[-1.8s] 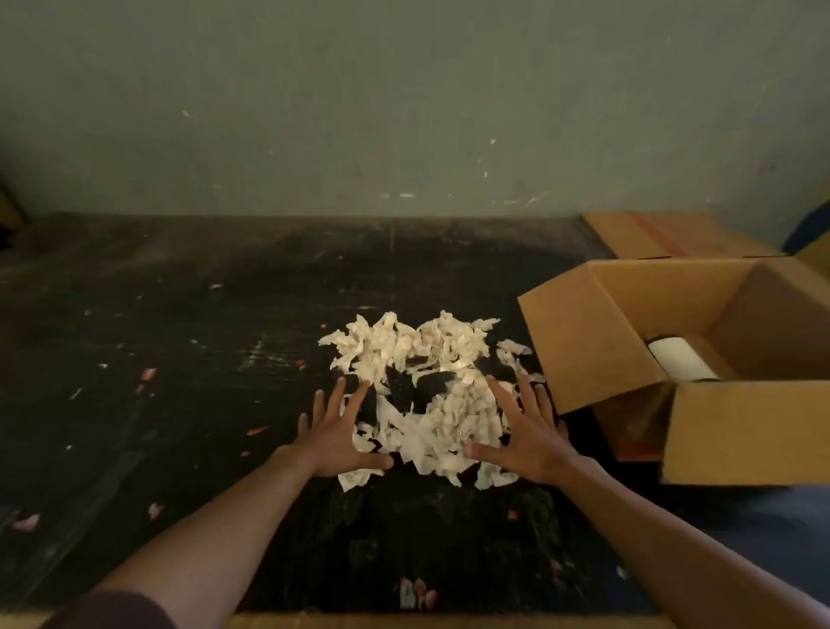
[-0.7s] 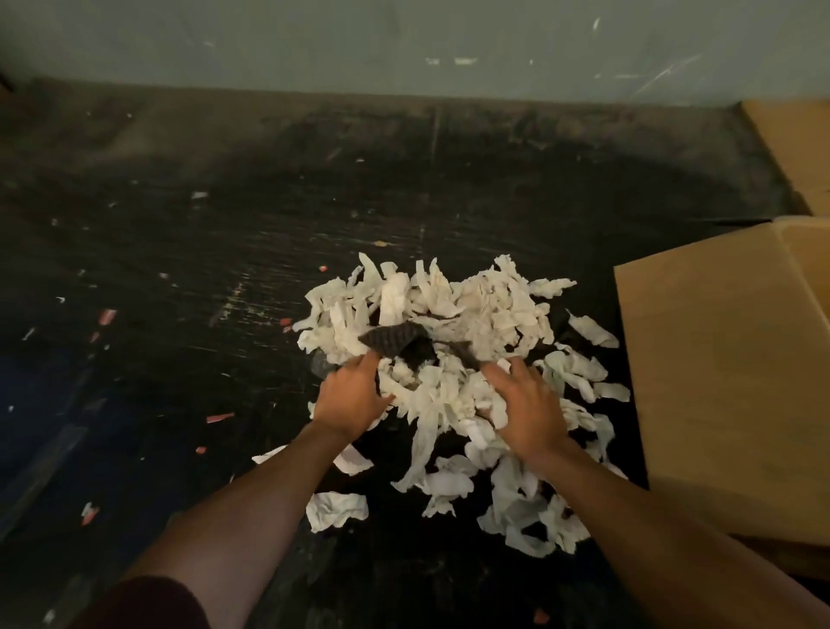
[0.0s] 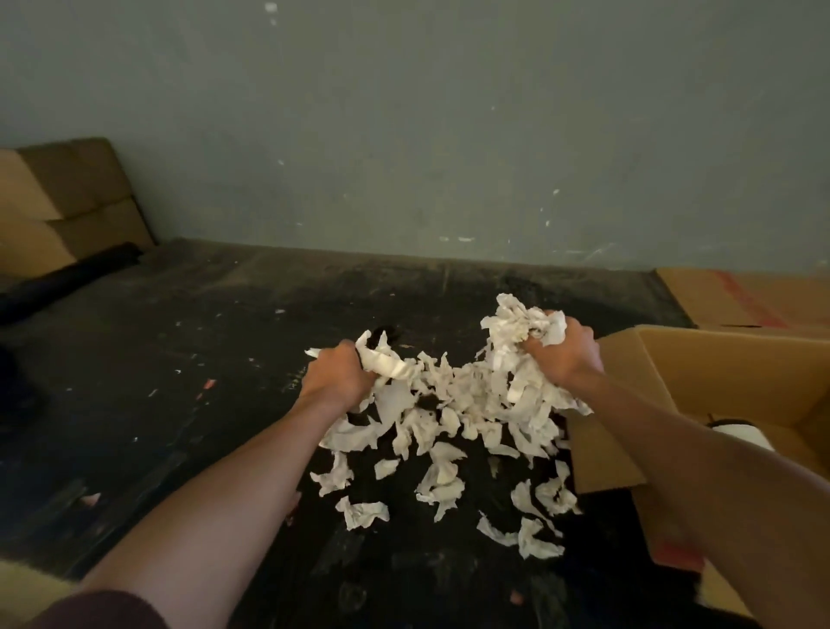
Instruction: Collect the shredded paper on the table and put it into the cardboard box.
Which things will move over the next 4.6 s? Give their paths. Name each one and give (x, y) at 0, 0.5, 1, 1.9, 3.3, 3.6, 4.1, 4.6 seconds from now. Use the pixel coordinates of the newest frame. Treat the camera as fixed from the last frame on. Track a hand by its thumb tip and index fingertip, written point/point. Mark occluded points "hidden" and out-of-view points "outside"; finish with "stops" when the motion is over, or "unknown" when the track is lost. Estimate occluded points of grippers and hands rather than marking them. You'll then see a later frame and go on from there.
bunch of shredded paper: (379, 364) (492, 337) (754, 329) (723, 431) (673, 444) (693, 468) (706, 455) (732, 453)
bunch of shredded paper: (525, 344) (681, 341) outside (803, 434) (785, 465) (786, 472) (803, 451) (793, 446)
left hand: (374, 369)/(356, 359) (482, 337)/(464, 326) (745, 322)/(719, 310) (760, 437)/(700, 399) (684, 439)/(660, 424) (683, 460)/(657, 464) (728, 507)/(696, 512) (753, 384)/(736, 363)
right hand: (525, 335)/(545, 320) (695, 308)/(735, 295) outside (796, 414)/(788, 384) (772, 428)/(744, 406) (794, 459)/(758, 423) outside/(827, 511) (794, 404)/(775, 389)

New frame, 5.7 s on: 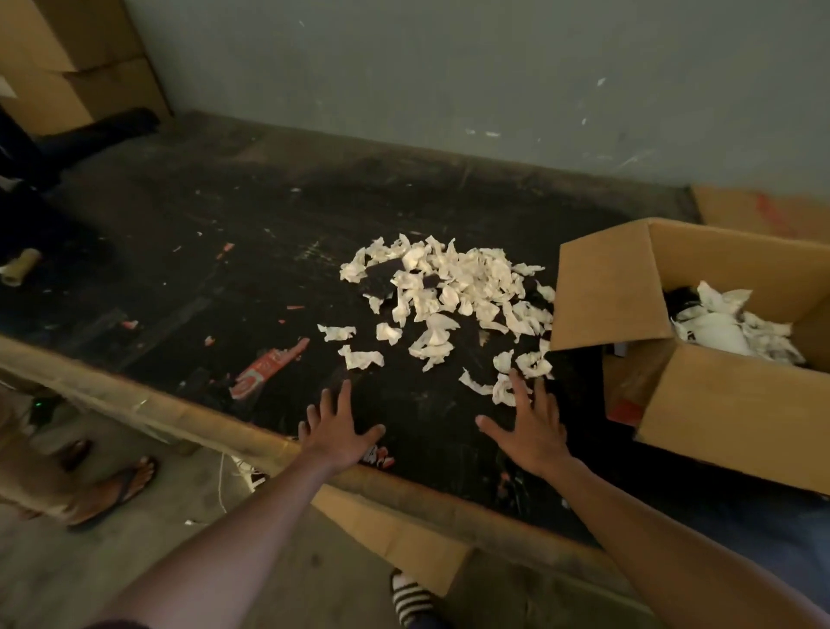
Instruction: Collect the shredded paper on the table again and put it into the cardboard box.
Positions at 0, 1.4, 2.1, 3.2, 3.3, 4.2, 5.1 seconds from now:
bunch of shredded paper with black scrap: hidden (402, 280) (403, 292) (383, 297) (373, 288) (402, 196) (743, 234)
bunch of shredded paper: hidden (472, 311) (465, 292) (463, 312) (470, 308) (616, 225) (805, 272)
left hand: (384, 424)/(343, 377) (394, 287)/(387, 266) (426, 261)/(424, 235) (377, 308)/(376, 297) (374, 298)/(367, 294) (417, 224)/(402, 222) (755, 258)/(723, 239)
right hand: (476, 418)/(513, 369) (469, 298)/(489, 292) (447, 245)/(456, 240) (448, 300)/(456, 314) (453, 298)/(458, 313) (619, 223)/(623, 250) outside

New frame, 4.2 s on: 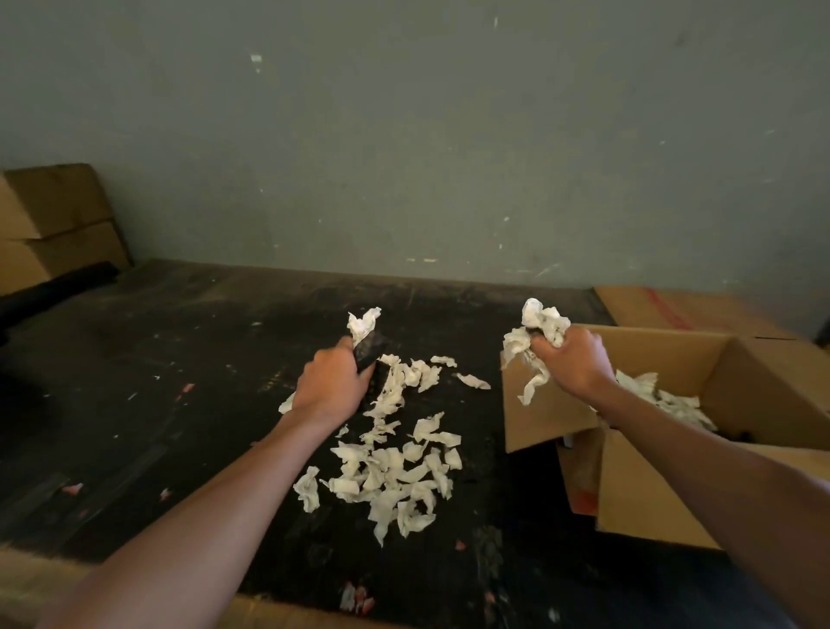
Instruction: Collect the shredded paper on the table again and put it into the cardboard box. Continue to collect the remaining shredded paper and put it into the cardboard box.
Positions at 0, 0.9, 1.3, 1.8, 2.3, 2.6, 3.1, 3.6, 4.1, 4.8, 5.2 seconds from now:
bunch of shredded paper with black scrap: (361, 337) (631, 332) (623, 388) (619, 409) hidden hidden hidden hidden hidden hidden hidden
bunch of shredded paper: (536, 337) (688, 353) (668, 375) (623, 408) (620, 414) (620, 414) (620, 414) hidden hidden hidden hidden
bunch of shredded paper: hidden hidden hidden hidden hidden hidden hidden hidden (428, 448) (423, 411) (418, 393)
left hand: (375, 358)/(362, 357) (645, 350)/(619, 337) (646, 380)/(612, 355) (646, 418)/(606, 395) (667, 446)/(628, 406) (671, 456)/(646, 461) (614, 360)/(620, 359) (424, 455)/(413, 429) (387, 579)/(336, 516) (377, 461)/(373, 422) (340, 411)/(324, 390)
right hand: (534, 340)/(542, 360) (708, 355)/(712, 365) (685, 356)/(673, 349) (657, 402)/(647, 385) (704, 427)/(688, 422) (729, 469)/(729, 477) (665, 370)/(656, 365) (515, 422)/(512, 393) (435, 568)/(453, 482) (403, 450)/(418, 419) (452, 407)/(476, 396)

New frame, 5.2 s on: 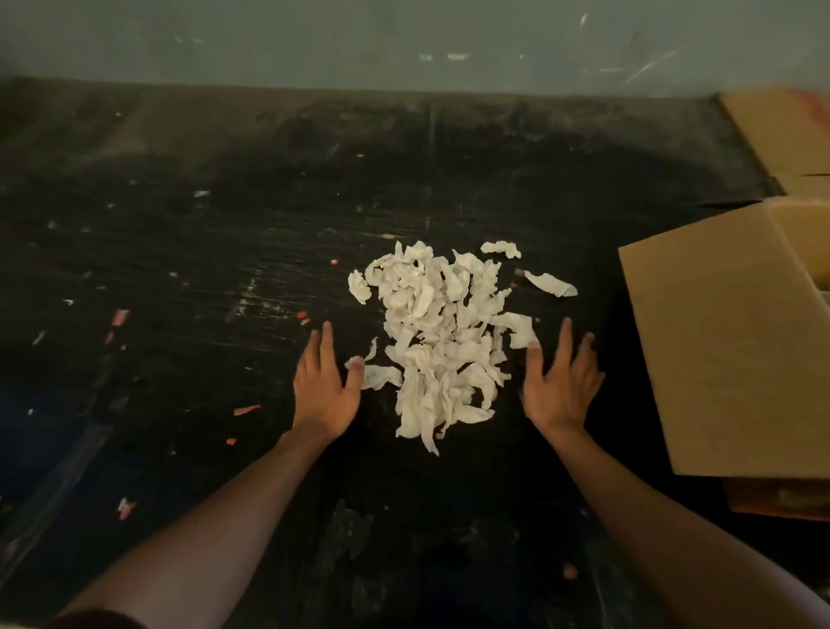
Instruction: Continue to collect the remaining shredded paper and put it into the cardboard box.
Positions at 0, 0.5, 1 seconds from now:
left hand: (358, 360)/(327, 324) (369, 284)/(345, 258) (438, 273)/(421, 239)
right hand: (533, 345)/(567, 322) (527, 262)/(545, 251) (443, 250)/(442, 257)

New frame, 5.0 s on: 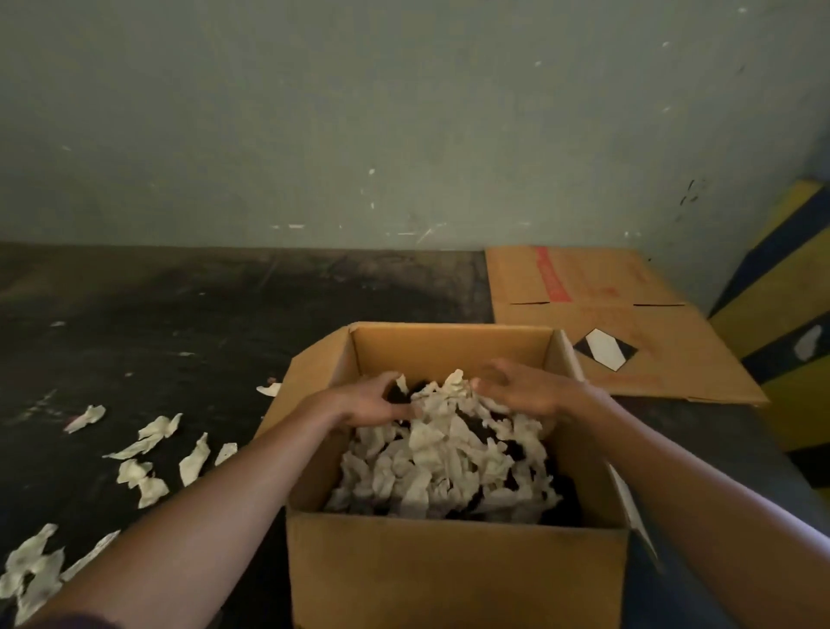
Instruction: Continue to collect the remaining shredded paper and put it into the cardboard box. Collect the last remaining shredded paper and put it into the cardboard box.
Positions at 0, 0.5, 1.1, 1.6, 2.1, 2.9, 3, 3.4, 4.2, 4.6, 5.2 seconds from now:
small bunch of shredded paper: (153, 460) (153, 460) (153, 460) (153, 460) (153, 460) (153, 460) (153, 460) (136, 475) (165, 475) (162, 476) (125, 525)
small bunch of shredded paper: (91, 601) (91, 601) (91, 601) (91, 601) (91, 601) (91, 601) (91, 601) (140, 514) (144, 543) stops
left hand: (429, 409)/(401, 371) (416, 440)/(404, 391) (414, 415)/(405, 383) (385, 380)/(396, 352) (207, 435)/(212, 395) outside outside (87, 539)/(84, 489) (127, 409)/(130, 381) (152, 419)/(177, 398) (77, 559)/(142, 475)
right hand: (465, 383)/(474, 367) (482, 439)/(471, 390) (465, 412)/(466, 381) (455, 360)/(467, 344) (283, 421)/(306, 381) outside/(153, 601) outside/(145, 583) (123, 527)/(162, 477) (227, 396)/(249, 382) (207, 403)/(220, 400) (63, 577)/(129, 481)

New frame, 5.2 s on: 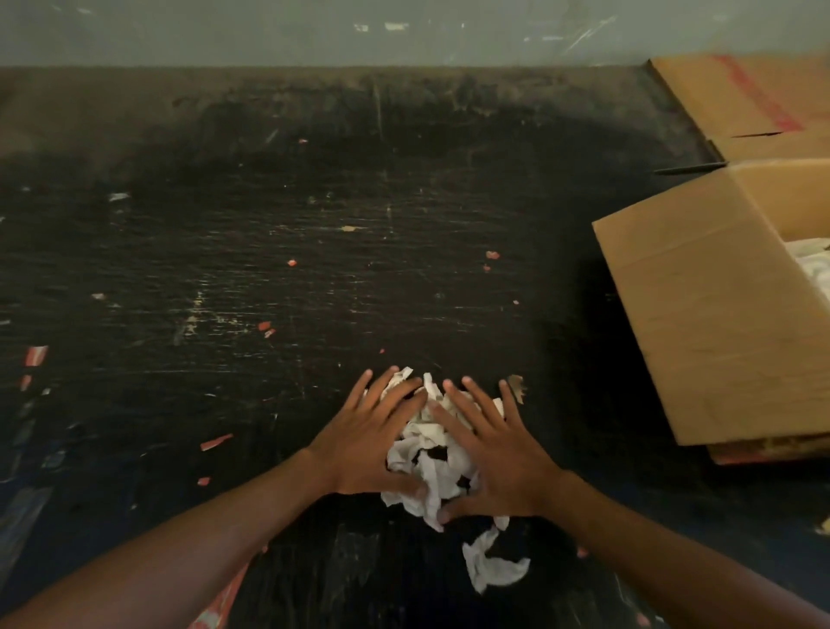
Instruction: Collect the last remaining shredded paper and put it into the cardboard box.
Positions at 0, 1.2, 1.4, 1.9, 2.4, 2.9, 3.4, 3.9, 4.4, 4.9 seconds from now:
small bunch of shredded paper: (418, 441) (371, 412) (368, 428) (372, 426) (556, 412) outside outside (789, 277) outside outside
small bunch of shredded paper: (490, 555) (470, 608) (465, 595) (515, 420) outside outside outside (828, 269) outside outside
left hand: (426, 489)/(424, 387) (359, 435)/(353, 409) (358, 452)/(352, 425) (379, 449)/(359, 424) (599, 472)/(546, 430) outside outside outside/(789, 261) outside/(820, 255) outside
right hand: (438, 512)/(433, 397) (491, 617)/(485, 599) (481, 598)/(483, 579) (519, 419)/(529, 431) outside outside outside (826, 269)/(799, 246) outside outside

